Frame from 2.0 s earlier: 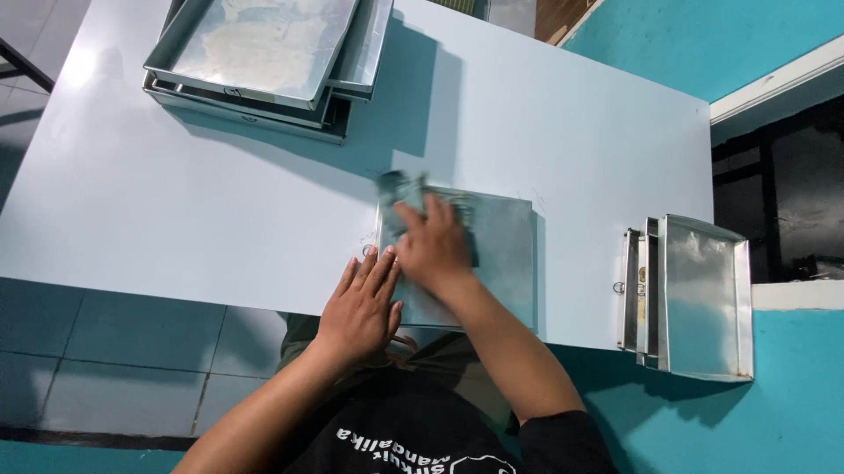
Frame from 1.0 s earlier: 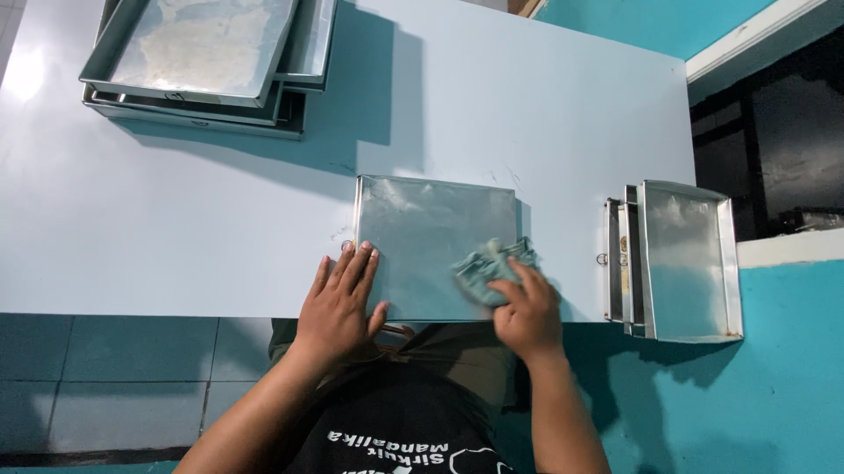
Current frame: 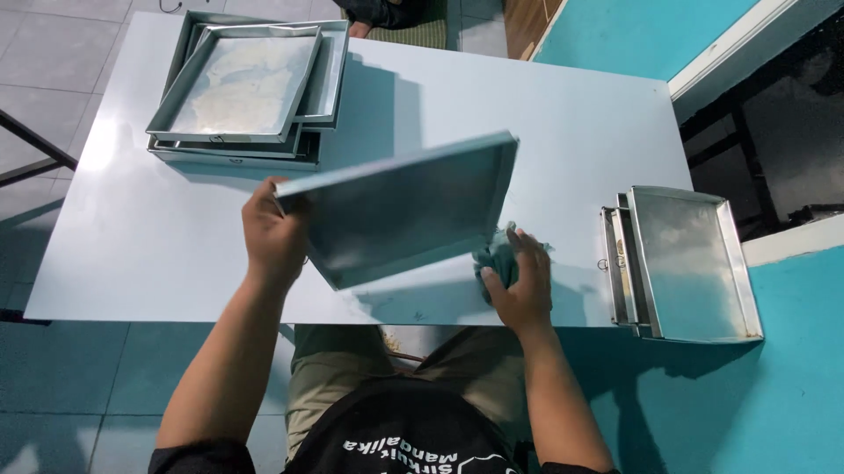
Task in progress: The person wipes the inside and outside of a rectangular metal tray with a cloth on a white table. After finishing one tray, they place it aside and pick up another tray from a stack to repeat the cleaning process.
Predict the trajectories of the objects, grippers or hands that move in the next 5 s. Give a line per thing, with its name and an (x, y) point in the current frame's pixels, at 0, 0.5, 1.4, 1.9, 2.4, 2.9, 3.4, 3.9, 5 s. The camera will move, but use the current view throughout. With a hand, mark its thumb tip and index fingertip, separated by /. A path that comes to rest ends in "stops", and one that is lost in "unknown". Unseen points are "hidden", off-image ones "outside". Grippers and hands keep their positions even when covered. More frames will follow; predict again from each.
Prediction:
clean rectangular metal tray: (402, 208) (413, 220) (689, 214) (706, 259) (701, 259) (693, 260) stops
smudged rectangular metal tray: (237, 84) (237, 84) (237, 84) (237, 84) (237, 84) (237, 84) (237, 84) (240, 88) (405, 252)
left hand: (305, 195)/(303, 201) (323, 190)/(325, 206) (366, 245)/(368, 231) (381, 262)/(380, 249) (382, 262)/(382, 253) (376, 254)/(377, 247) (255, 145)/(279, 156) (267, 138)/(265, 151) (319, 294)/(326, 304)
right hand: (485, 270)/(508, 231) (443, 309)/(437, 297) (674, 297)/(678, 298) (712, 320)/(705, 322) (719, 322)/(742, 328) (668, 313)/(694, 307) (499, 271)/(508, 249) stops

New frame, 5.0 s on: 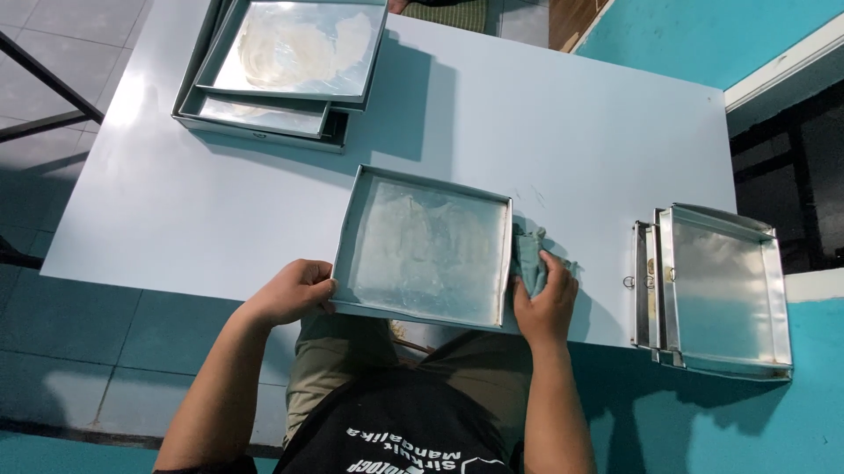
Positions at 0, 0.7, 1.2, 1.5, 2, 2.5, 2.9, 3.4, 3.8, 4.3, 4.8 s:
green cleaning cloth: (534, 261) (578, 275) (486, 277) (486, 265) (497, 212) (487, 285) (501, 211) (506, 300) (518, 237) (519, 273) (517, 252)
left hand: (335, 284)/(342, 294) (374, 294)/(356, 267) (418, 317)/(410, 307) (415, 317)/(411, 304) (423, 312)/(409, 306) stops
right hand: (520, 282)/(541, 256) (571, 291)/(619, 268) (487, 310)/(478, 269) (469, 276)/(479, 258) (484, 225)/(491, 212) (483, 292)/(482, 285) (495, 209)/(494, 210) (491, 305)/(485, 307) (503, 235)/(497, 234) (493, 276)/(491, 271) (498, 250)/(495, 245)

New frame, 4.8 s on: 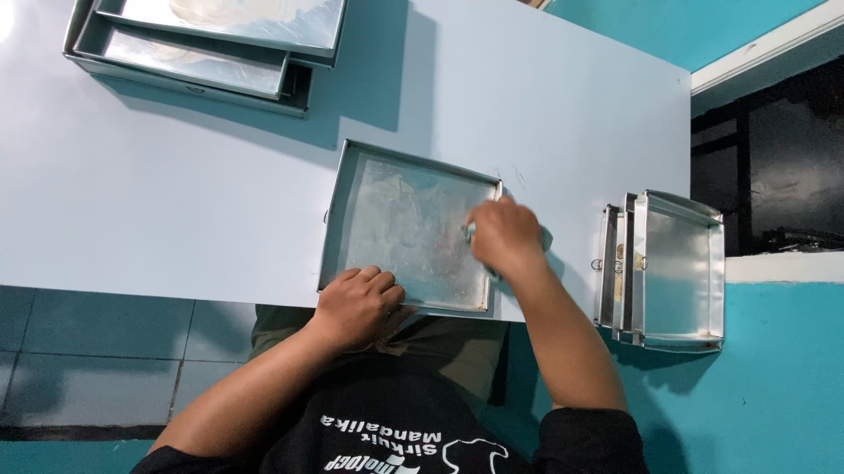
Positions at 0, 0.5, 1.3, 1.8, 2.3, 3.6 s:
green cleaning cloth: (501, 240) (500, 247) (488, 208) (477, 311) (486, 213) (474, 310)
right hand: (480, 236)/(477, 231) (478, 243)/(472, 235) (482, 199)/(473, 192) (461, 309)/(453, 300) (483, 206)/(478, 195) (455, 304)/(445, 294)

